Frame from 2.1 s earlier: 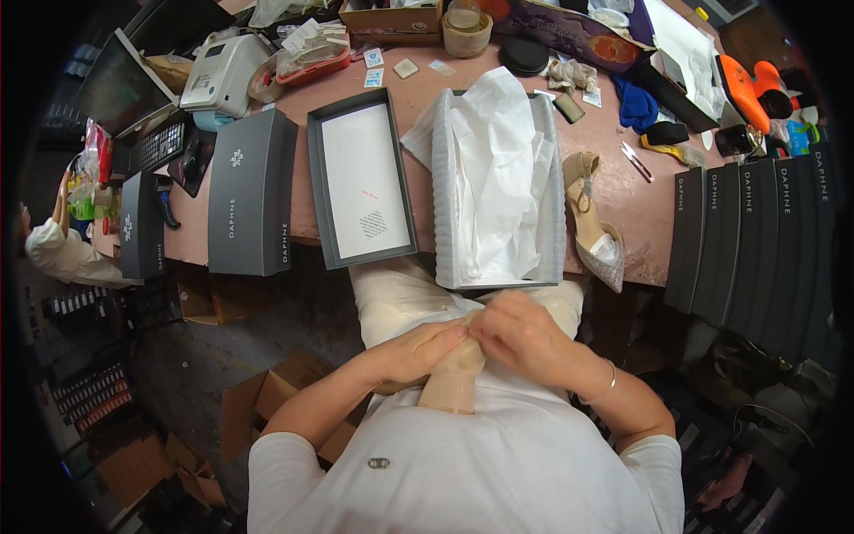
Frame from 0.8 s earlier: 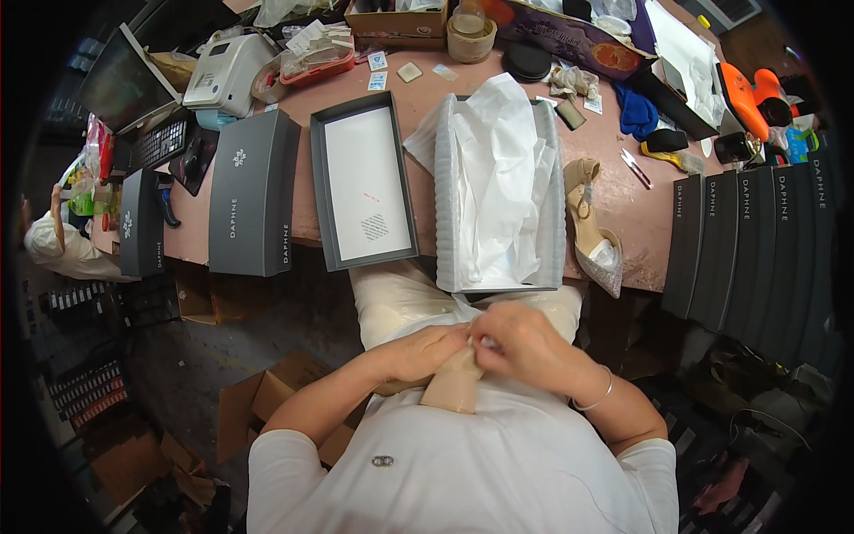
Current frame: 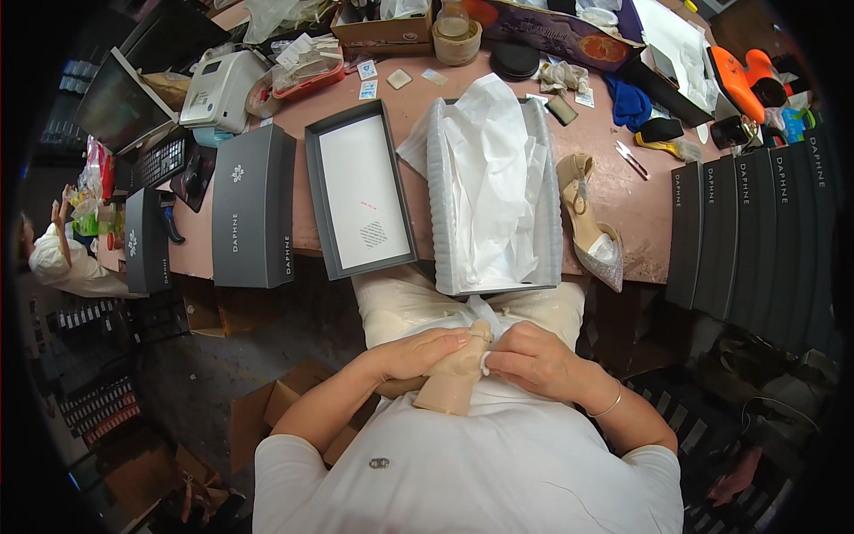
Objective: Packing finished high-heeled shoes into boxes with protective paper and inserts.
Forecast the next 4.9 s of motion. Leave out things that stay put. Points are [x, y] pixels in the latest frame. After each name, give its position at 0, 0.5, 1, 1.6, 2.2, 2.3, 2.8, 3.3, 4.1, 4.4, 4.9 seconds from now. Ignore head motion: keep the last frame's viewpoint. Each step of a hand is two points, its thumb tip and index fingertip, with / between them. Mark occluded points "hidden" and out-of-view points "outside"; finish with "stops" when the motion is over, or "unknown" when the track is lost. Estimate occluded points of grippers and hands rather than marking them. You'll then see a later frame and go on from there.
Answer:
glittery beige high-heeled shoe: [450, 370] [445, 354] [338, 238] [361, 273] [348, 251] [331, 258] [516, 160] [646, 207] [547, 255] [546, 262] [395, 244]
white wiping cloth: [487, 334] [495, 316] [372, 19] [313, 50] stops
white translucent shoe bag: [494, 178] [494, 178] [494, 178] [494, 178] [494, 178] [494, 178] [494, 178] [544, 121] [495, 113] [472, 117] [380, 183]
left hand: [464, 337]/[482, 345] [457, 323]/[478, 324] [306, 215]/[340, 182] [407, 243]/[399, 193] [305, 285]/[320, 247] [324, 266]/[347, 240] [523, 205]/[510, 170] [530, 23]/[525, 31] [463, 158]/[466, 118] [447, 131]/[445, 127] [355, 236]/[402, 221]
right hand: [493, 375]/[485, 365] [502, 322]/[500, 311] outside [403, 280]/[404, 179] [407, 343]/[402, 265] [409, 362]/[388, 289] [503, 293]/[528, 193] [653, 296]/[602, 231] [590, 349]/[541, 281] [570, 344]/[539, 276] [448, 289]/[442, 246]

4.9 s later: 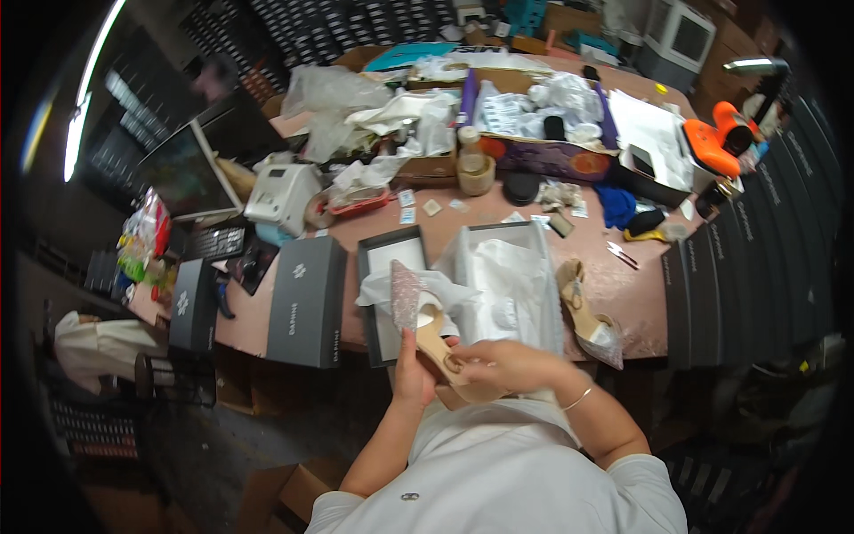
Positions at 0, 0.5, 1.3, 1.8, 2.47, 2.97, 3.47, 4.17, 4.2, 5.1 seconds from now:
glittery beige high-heeled shoe: [431, 336] [437, 345] [438, 305] [474, 325] [498, 310] [501, 365] [451, 357] hidden hidden hidden
white translucent shoe bag: [420, 291] [417, 293] [394, 296] [394, 296] [417, 326] [441, 300] [407, 295] [416, 286] stops
white translucent shoe bag: [507, 287] [507, 287] [507, 287] [507, 287] [507, 287] [507, 287] [507, 287] [507, 287] [507, 287] [485, 324]
left hand: [400, 328]/[436, 321] [415, 330]/[441, 326] [429, 321]/[436, 309] [459, 317]/[454, 299] [405, 313]/[406, 304] [422, 274]/[424, 267] [393, 326]/[393, 313] [421, 358]/[435, 336] [417, 364]/[431, 343] [449, 299]/[450, 279]
right hand: [472, 369]/[467, 339] [487, 337]/[490, 308] [458, 395]/[451, 327] [501, 389]/[480, 328] [544, 324]/[494, 310] [584, 418]/[515, 375] [486, 372]/[447, 335] [431, 346]/[429, 306] [432, 345]/[426, 307] [521, 335]/[530, 305]

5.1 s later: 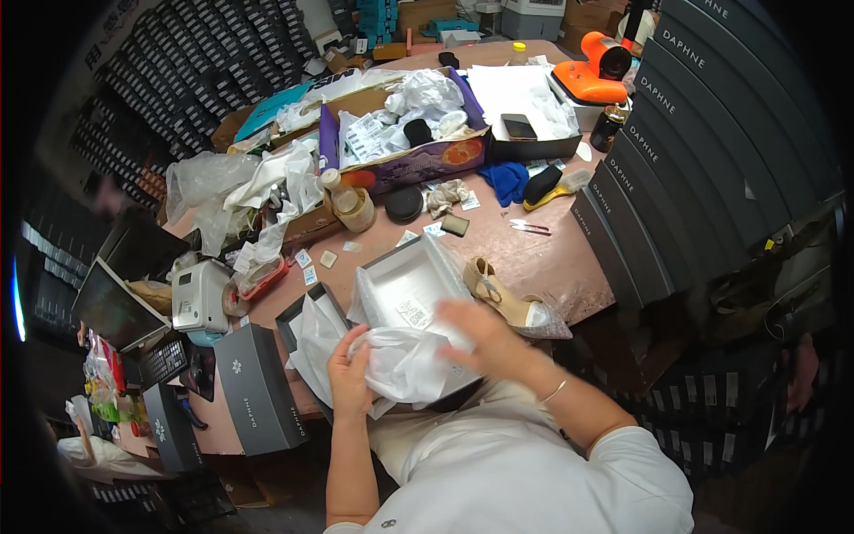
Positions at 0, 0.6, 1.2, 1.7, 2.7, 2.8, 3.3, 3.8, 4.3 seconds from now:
glittery beige high-heeled shoe: hidden hidden hidden [372, 389] [372, 389] [372, 389] [372, 389] [357, 376] [397, 419]
glittery beige high-heeled shoe: [512, 304] [525, 290] [532, 302] [469, 356] [510, 329] [518, 324] [557, 295] hidden hidden
white translucent shoe bag: [315, 344] [315, 344] [315, 344] [315, 344] [315, 344] [315, 344] [326, 372] [325, 369] [327, 416]
white translucent shoe bag: [404, 360] [376, 338] [389, 329] [354, 305] [462, 280] [464, 277] [549, 273] stops
left hand: [367, 346]/[361, 326] [352, 364]/[347, 356] [373, 310]/[370, 297] [350, 344]/[348, 330] [471, 376]/[478, 359] [507, 385]/[515, 367] [356, 398]/[346, 388] [325, 416]/[314, 405] [288, 376]/[296, 370]
right hand: [448, 354]/[444, 323] [531, 296]/[515, 289] [555, 335]/[545, 311] [526, 347]/[493, 343] [502, 319]/[482, 297] [508, 339]/[501, 310] [424, 360]/[410, 341] [351, 396]/[339, 376] [428, 423]/[411, 413]

